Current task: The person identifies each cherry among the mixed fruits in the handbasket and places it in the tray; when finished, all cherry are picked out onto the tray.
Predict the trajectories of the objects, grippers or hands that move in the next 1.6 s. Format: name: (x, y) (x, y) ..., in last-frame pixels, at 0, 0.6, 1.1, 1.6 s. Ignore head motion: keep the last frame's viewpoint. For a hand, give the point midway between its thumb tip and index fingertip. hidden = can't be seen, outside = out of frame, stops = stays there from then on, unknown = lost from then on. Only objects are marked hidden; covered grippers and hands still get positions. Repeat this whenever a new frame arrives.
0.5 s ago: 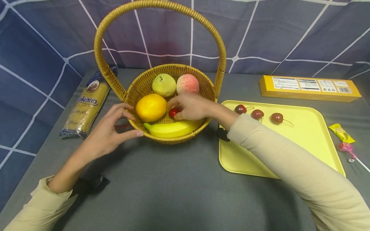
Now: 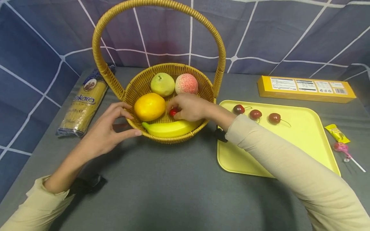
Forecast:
red cherry: (173, 112) (180, 107) (213, 109) (258, 121)
right hand: (169, 115) (174, 109) (209, 112) (254, 123)

